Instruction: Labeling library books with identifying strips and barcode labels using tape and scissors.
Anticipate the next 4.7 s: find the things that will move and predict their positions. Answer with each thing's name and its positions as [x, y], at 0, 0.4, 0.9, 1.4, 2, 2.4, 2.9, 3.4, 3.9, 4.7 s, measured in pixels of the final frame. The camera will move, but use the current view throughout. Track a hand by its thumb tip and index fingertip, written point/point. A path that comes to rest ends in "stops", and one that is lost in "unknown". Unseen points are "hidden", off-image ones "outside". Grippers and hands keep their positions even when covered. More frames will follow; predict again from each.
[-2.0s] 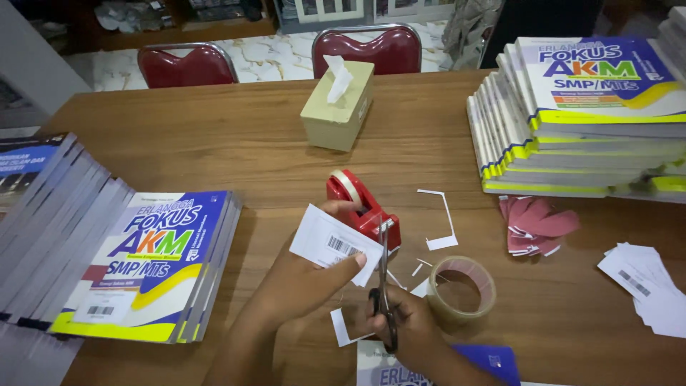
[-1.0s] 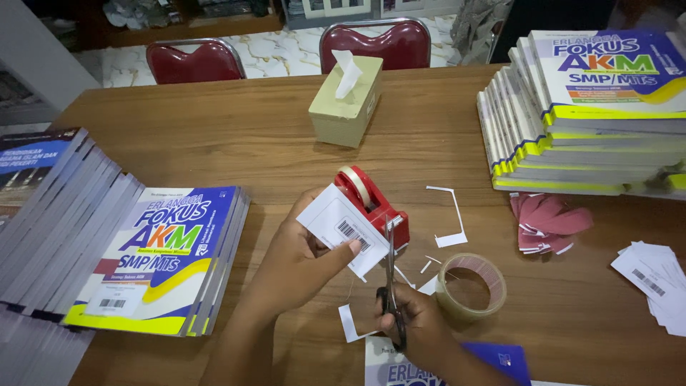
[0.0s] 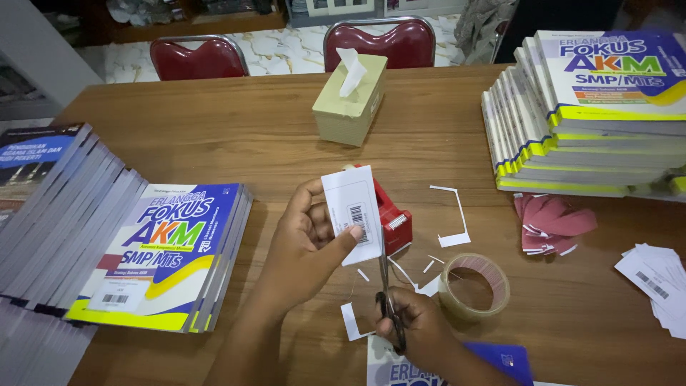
white barcode label: [353, 214] [354, 213] [352, 213] [365, 227] [366, 228] [366, 226] [363, 225] [362, 224] [359, 224] [371, 240]
left hand: [354, 235]/[338, 186] [355, 234]/[336, 183] [361, 243]/[344, 189] [371, 253]/[354, 191] [371, 256]/[351, 191] [371, 255]/[352, 192] [370, 253]/[351, 192] [371, 251]/[350, 193] [368, 250]/[354, 197] [374, 259]/[369, 207]

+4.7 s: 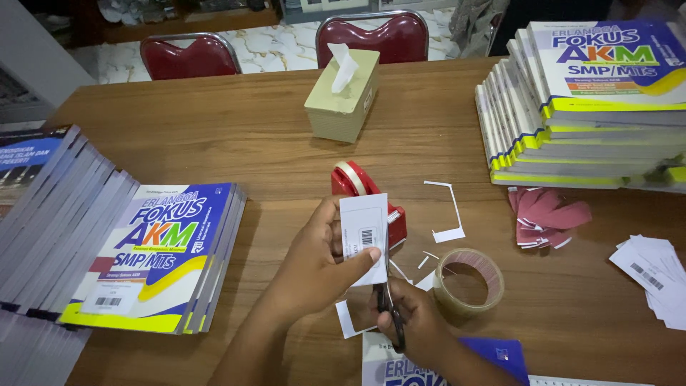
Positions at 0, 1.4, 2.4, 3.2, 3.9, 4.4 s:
white barcode label: [364, 238] [361, 237] [367, 265] stops
left hand: [368, 257]/[362, 205] [366, 255]/[359, 207] [372, 266]/[371, 266] [372, 264]/[372, 265] [368, 247]/[370, 250] [368, 250]/[370, 253]
right hand: [378, 312]/[376, 313] [373, 311]/[380, 316] [377, 310]/[365, 294] stops

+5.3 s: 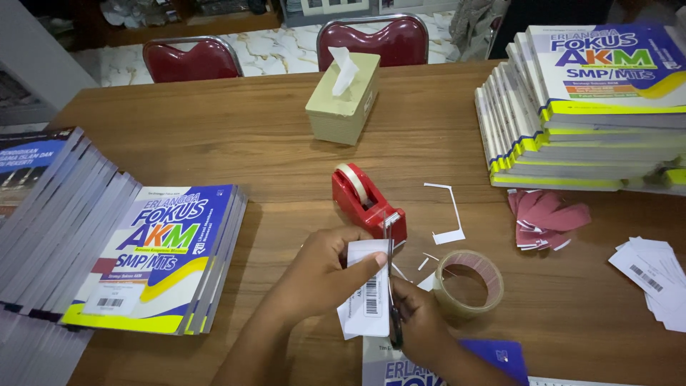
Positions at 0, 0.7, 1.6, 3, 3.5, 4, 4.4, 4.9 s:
black-handled scissors: [391, 287] [389, 281] [388, 282] [392, 275] stops
white barcode label: [368, 286] [363, 280] [360, 278] [358, 231] [363, 232] [373, 233] [369, 228] [367, 228]
left hand: [375, 263]/[377, 266] [374, 258]/[378, 257] [372, 256]/[375, 255] [355, 248]/[345, 195] [366, 250]/[339, 178] [384, 265]/[349, 178] [363, 247]/[369, 234] [373, 249]/[363, 234]
right hand: [382, 312]/[367, 292] [378, 306]/[367, 297] [377, 310]/[367, 298] [378, 302]/[383, 308] [379, 299]/[381, 307] [383, 300]/[383, 305] [385, 294]/[382, 297] [380, 297]/[381, 307]

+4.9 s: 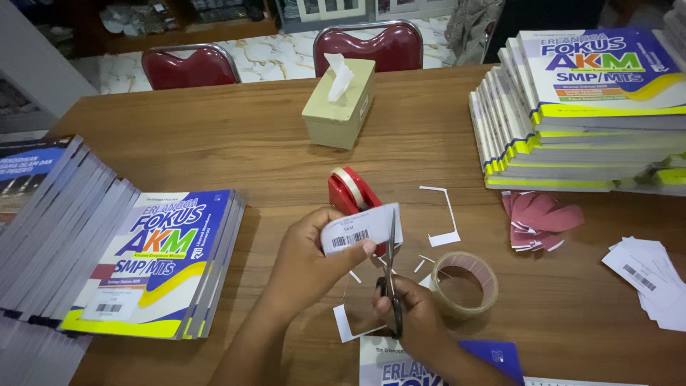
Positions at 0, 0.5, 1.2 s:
left hand: [366, 252]/[357, 236] [392, 268]/[371, 205] [372, 247]/[373, 238]

